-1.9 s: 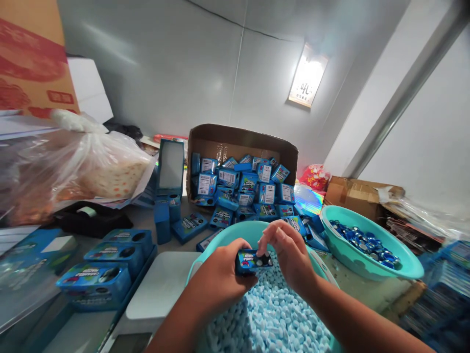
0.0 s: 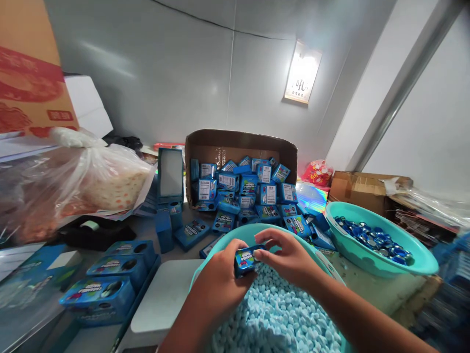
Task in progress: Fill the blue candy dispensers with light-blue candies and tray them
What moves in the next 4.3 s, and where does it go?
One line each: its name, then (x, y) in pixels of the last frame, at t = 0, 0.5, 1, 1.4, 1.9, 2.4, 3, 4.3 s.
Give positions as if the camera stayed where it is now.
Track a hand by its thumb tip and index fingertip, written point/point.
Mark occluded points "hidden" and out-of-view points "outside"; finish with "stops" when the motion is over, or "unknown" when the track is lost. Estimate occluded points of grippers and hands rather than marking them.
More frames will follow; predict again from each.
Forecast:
blue candy dispenser: (248, 260) (247, 260) (237, 246) (239, 248) (253, 268) (260, 275) (258, 271) (167, 248)
handful of light-blue candies: hidden hidden hidden hidden (277, 242) (269, 246) (266, 261) hidden
left hand: (251, 272)/(249, 254) (250, 272)/(249, 253) (243, 257)/(234, 239) (242, 260)/(235, 240) (255, 287)/(252, 263) (261, 299)/(261, 272) (261, 293)/(259, 267) (184, 254)/(165, 234)
right hand: (255, 251)/(255, 241) (254, 248)/(255, 236) (231, 329)/(234, 309) (238, 345)/(248, 332) (265, 232)/(266, 237) (259, 233)/(263, 238) (266, 235)/(270, 253) outside/(222, 294)

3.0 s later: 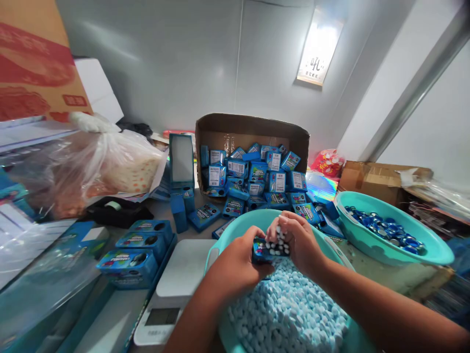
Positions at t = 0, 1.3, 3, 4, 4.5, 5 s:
blue candy dispenser: (269, 251) (185, 226) (186, 266) stops
left hand: (272, 271)/(271, 248) (201, 231)/(182, 213) (138, 236)/(139, 228) (123, 236)/(126, 226) stops
right hand: (278, 218)/(282, 235) (249, 323)/(233, 270) (205, 253)/(200, 243) unknown

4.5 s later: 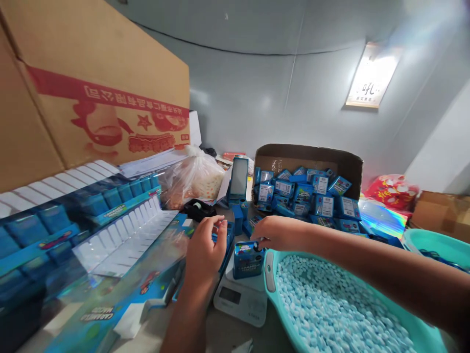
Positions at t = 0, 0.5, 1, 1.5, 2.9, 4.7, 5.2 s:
blue candy dispenser: (248, 259) (248, 259) (248, 259) (248, 259) (208, 262) (206, 256) (206, 256)
left hand: (225, 223)/(224, 221) (224, 223)/(223, 220) (234, 227)/(234, 225) (251, 236)/(249, 227) (207, 264)/(216, 240) (305, 245)/(302, 236) (304, 255)/(300, 242)
right hand: (259, 249)/(258, 249) (268, 242)/(264, 243) (316, 325)/(293, 305) (318, 323)/(291, 300) (311, 318)/(288, 295) unknown

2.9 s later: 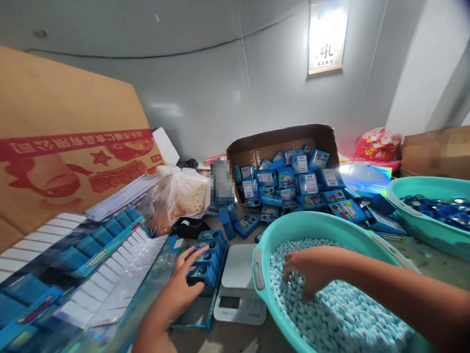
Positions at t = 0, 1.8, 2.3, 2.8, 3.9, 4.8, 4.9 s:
blue candy dispenser: hidden (286, 226) (292, 233) (285, 230) (301, 244) stops
handful of light-blue candies: hidden hidden hidden (328, 243) (315, 222) (315, 231) (316, 232)
left hand: (198, 281)/(205, 253) (288, 233)/(285, 224) (290, 242)/(286, 229) (285, 241)/(277, 225) (302, 258)/(299, 243) (302, 258)/(304, 245) (302, 257)/(304, 240)

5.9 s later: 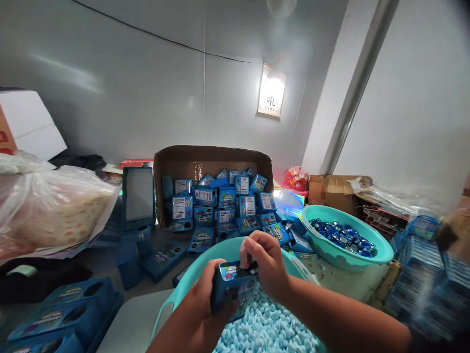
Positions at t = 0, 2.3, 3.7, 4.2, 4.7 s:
blue candy dispenser: (234, 284) (204, 264) (214, 267) (222, 277) (233, 290)
left hand: (233, 292)/(226, 265) (215, 269)/(196, 255) (212, 284)/(208, 254) (214, 299)/(217, 268) (222, 315)/(231, 284)
right hand: (245, 238)/(245, 260) outside/(222, 337) unknown

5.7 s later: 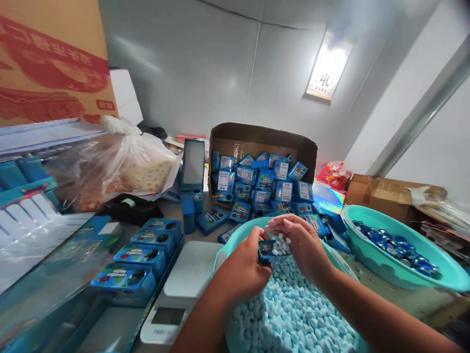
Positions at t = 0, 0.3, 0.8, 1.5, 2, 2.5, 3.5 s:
blue candy dispenser: (269, 251) (257, 241) (261, 242) (261, 242) (261, 238) (199, 230) (192, 261)
left hand: (265, 268)/(270, 243) (256, 253)/(256, 234) (256, 255)/(258, 236) (255, 254)/(257, 236) (258, 250)/(254, 230) (205, 236)/(191, 222) (162, 225)/(154, 224)
right hand: (284, 222)/(275, 222) (267, 236)/(261, 232) (273, 238)/(263, 228) (277, 247)/(268, 232) (275, 240)/(274, 240) (265, 319)/(242, 281) (266, 273)/(260, 277)

